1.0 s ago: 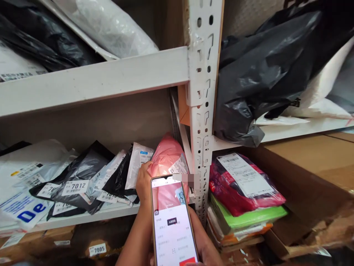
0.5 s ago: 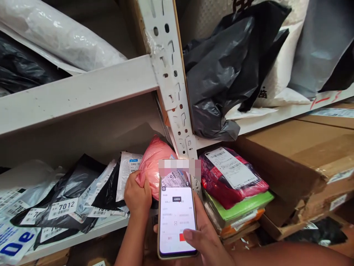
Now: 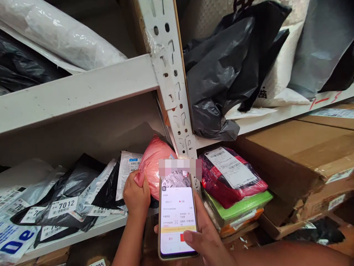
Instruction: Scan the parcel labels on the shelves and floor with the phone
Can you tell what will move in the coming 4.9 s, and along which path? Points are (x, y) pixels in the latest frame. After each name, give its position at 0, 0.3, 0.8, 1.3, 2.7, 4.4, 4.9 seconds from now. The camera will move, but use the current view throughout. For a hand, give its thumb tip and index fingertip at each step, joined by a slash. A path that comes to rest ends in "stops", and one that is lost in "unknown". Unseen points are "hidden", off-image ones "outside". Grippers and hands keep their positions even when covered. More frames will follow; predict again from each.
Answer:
smartphone: (178, 212) (177, 212) (177, 213) (177, 213) (173, 217) (156, 265) outside
pink plastic mailer parcel: (157, 164) (156, 164) (156, 164) (157, 165) (156, 160) (157, 173) (157, 173)
right hand: (185, 237)/(180, 189) (168, 238)/(182, 191) (168, 242)/(183, 190) (168, 243)/(183, 192) (175, 249)/(182, 195) outside/(155, 233) outside

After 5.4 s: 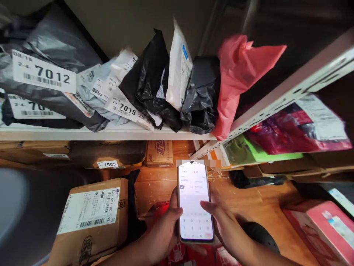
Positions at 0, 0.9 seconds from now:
smartphone: (194, 202) (179, 207)
left hand: (182, 208)/(187, 183) (163, 250)/(176, 186)

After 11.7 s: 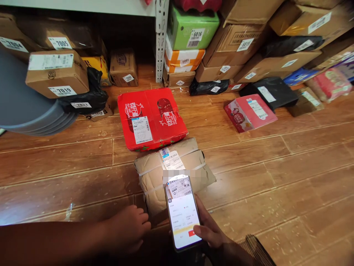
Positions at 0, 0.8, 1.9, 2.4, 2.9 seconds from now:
smartphone: (183, 212) (179, 206) (165, 217) (163, 216) (163, 212)
right hand: (195, 227)/(182, 193) (185, 232)/(178, 193) (174, 245)/(163, 204) (172, 242)/(161, 202) (172, 238)/(161, 198)

